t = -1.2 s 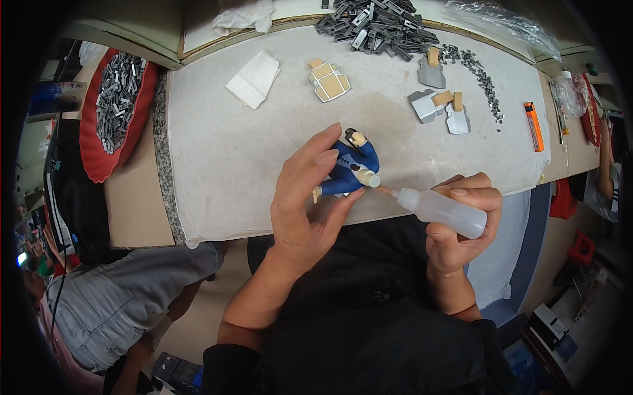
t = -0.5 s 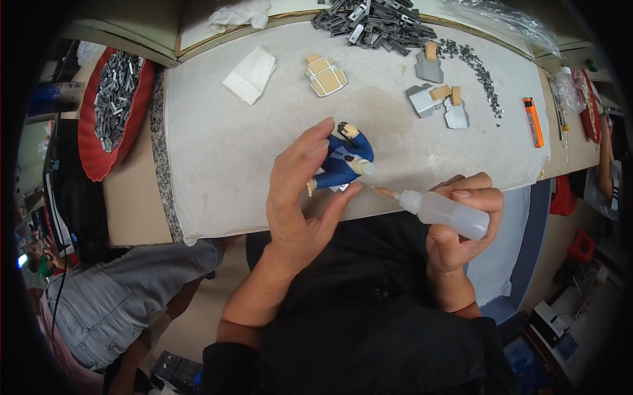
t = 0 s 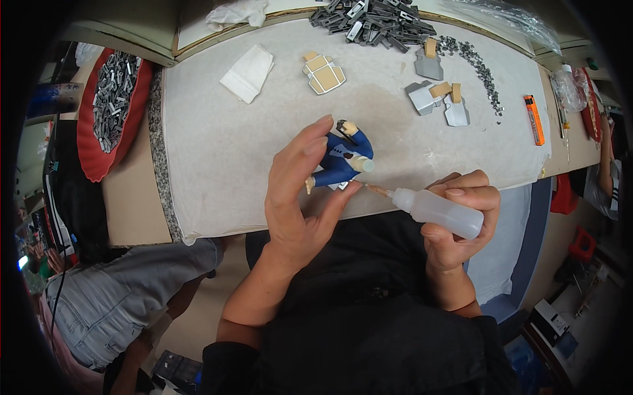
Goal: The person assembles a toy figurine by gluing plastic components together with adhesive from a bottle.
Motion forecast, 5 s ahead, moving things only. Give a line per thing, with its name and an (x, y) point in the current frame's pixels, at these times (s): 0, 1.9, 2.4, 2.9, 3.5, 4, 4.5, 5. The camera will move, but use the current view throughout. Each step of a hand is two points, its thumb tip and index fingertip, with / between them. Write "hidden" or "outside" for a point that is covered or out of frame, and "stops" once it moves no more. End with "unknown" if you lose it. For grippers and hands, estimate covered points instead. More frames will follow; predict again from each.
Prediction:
blue-suited figurine in wheelchair: (342, 159) (342, 159) (343, 159) (337, 158) hidden hidden hidden (329, 153)
translucent glue bottle: (439, 211) (437, 211) (438, 211) (438, 212) (437, 209) (440, 208) (441, 206) (471, 195)

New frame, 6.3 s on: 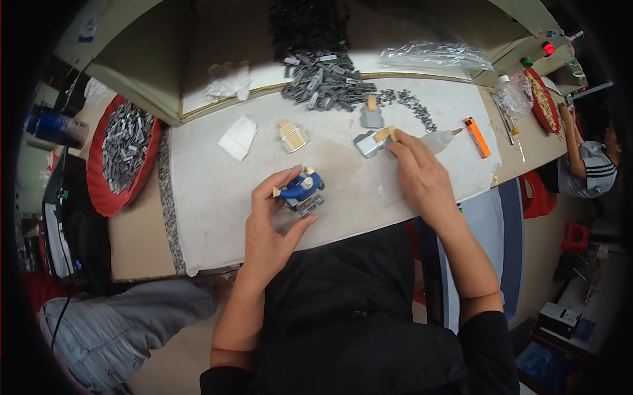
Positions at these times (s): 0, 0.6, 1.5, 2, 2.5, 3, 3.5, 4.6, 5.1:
blue-suited figurine in wheelchair: (302, 191) (303, 197) (310, 188) (316, 185) (316, 186) (314, 187) (315, 189) (314, 191) (314, 195)
grey backrest plate with tan tab: (395, 138) (401, 182) (307, 202) (311, 203) (312, 203) (310, 206) hidden (313, 205) (313, 202)
left hand: (312, 218)/(286, 171) (316, 222)/(285, 173) (321, 219)/(290, 149) (327, 218)/(296, 146) (327, 218)/(296, 146) (328, 219)/(296, 147) (329, 220)/(298, 149) (321, 208)/(302, 152) (303, 188)/(307, 166)
right hand: (406, 162)/(399, 145) (426, 177)/(415, 169) (346, 193)/(341, 179) stops

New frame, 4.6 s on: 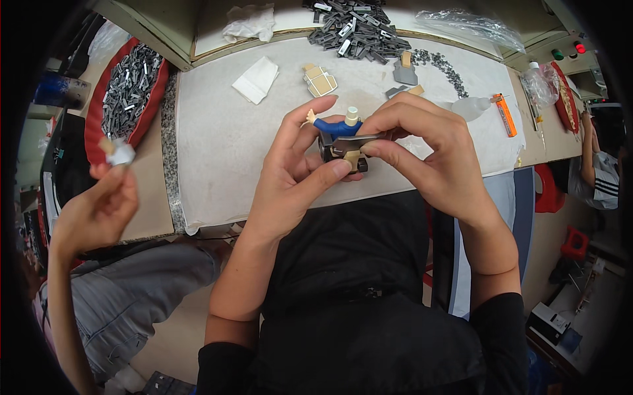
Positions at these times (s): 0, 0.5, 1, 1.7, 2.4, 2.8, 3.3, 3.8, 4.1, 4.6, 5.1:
blue-suited figurine in wheelchair: (342, 140) (343, 144) (347, 149) (352, 146) (355, 149) (355, 145) (361, 147) (353, 140) (344, 133) (344, 135) (335, 133)
grey backrest plate with tan tab: (354, 144) (353, 142) (354, 142) (354, 139) (359, 142) (358, 137) (363, 137) (353, 127) (346, 121) (344, 123) (334, 120)
left hand: (349, 160)/(329, 97) (332, 133)/(335, 112) (333, 117)/(344, 117) (333, 113)/(343, 120) (343, 116)/(350, 125) (338, 112)/(353, 112) (336, 111)/(359, 101) (334, 116)/(338, 115) (324, 109)/(329, 107) (327, 115)/(325, 108) (319, 116)/(315, 106)
right hand: (375, 145)/(369, 129) (375, 144)/(373, 131) (375, 144)/(365, 124) (366, 169)/(363, 116) (366, 172)/(371, 122) (367, 170)/(371, 116) (370, 174)/(374, 113) (353, 168)/(362, 121) (351, 162)/(349, 134) (345, 163)/(347, 136) (337, 162)/(337, 133)

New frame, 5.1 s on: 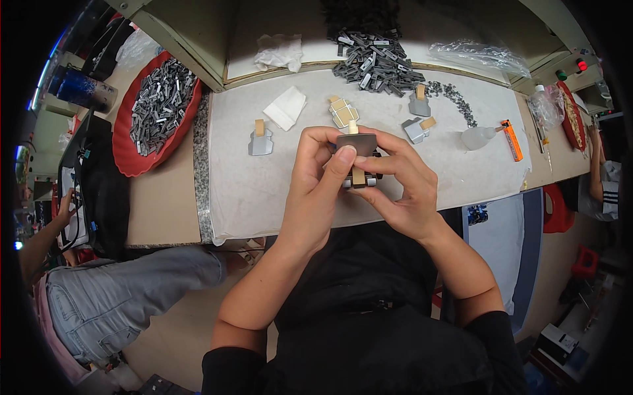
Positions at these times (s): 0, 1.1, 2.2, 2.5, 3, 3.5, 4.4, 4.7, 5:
blue-suited figurine in wheelchair: (357, 161) (366, 168) (348, 171) (353, 177) (355, 181) (362, 180) (369, 161) stops
grey backrest plate with tan tab: (357, 149) (367, 154) (345, 162) (349, 167) (350, 173) (357, 174) (364, 151) (367, 151) (360, 151)
left hand: (344, 146)/(340, 136) (391, 214)/(367, 124) (350, 162)/(348, 125) (353, 173)/(349, 131) (339, 137)/(371, 144) (351, 137)/(378, 138) (366, 149)/(372, 127) (369, 155)/(374, 123) (364, 156)/(365, 125)
right hand: (357, 186)/(360, 161) (363, 195)/(369, 165) (352, 194)/(360, 165) (356, 190)/(365, 152) (357, 189)/(358, 149) (360, 188)/(367, 149) (362, 184)/(380, 133) (364, 185)/(384, 132) (359, 188)/(373, 131)

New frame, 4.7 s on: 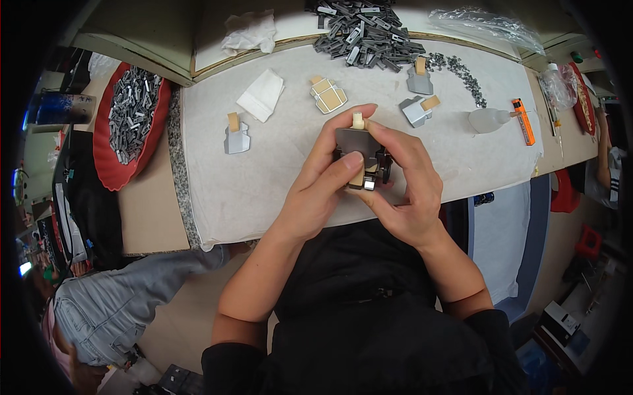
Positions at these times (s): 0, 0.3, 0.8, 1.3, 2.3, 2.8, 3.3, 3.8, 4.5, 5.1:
left hand: (357, 150)/(363, 107) (351, 150)/(353, 110) (359, 159)/(358, 113) (364, 163)/(364, 118) (365, 154)/(363, 114) (357, 153)/(356, 115) (363, 150)/(357, 108) (364, 152)/(360, 108) stops
right hand: (354, 182)/(373, 123) (348, 186)/(360, 122) (353, 190)/(370, 129) (356, 198)/(375, 130) (353, 191)/(370, 131) (346, 188)/(362, 125) (349, 199)/(368, 125) (347, 199)/(365, 124) stops

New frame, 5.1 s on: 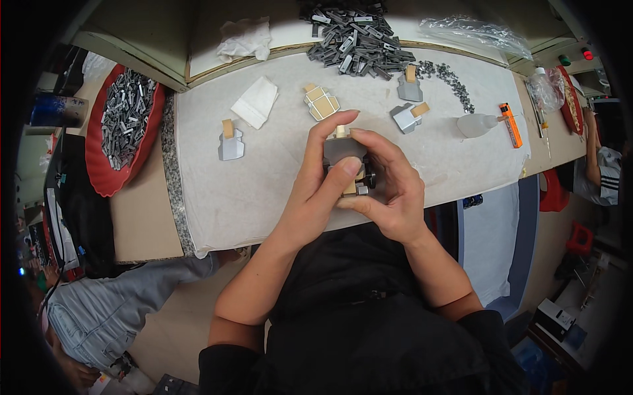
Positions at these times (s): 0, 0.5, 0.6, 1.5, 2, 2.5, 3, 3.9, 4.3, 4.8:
right hand: (338, 205)/(356, 133) (338, 204)/(356, 133) (338, 204)/(355, 134) (338, 204)/(354, 136) (336, 205)/(352, 135) (336, 205)/(354, 136) (338, 207)/(351, 136) (348, 190)/(362, 128) (348, 191)/(363, 129) (345, 190)/(363, 122)

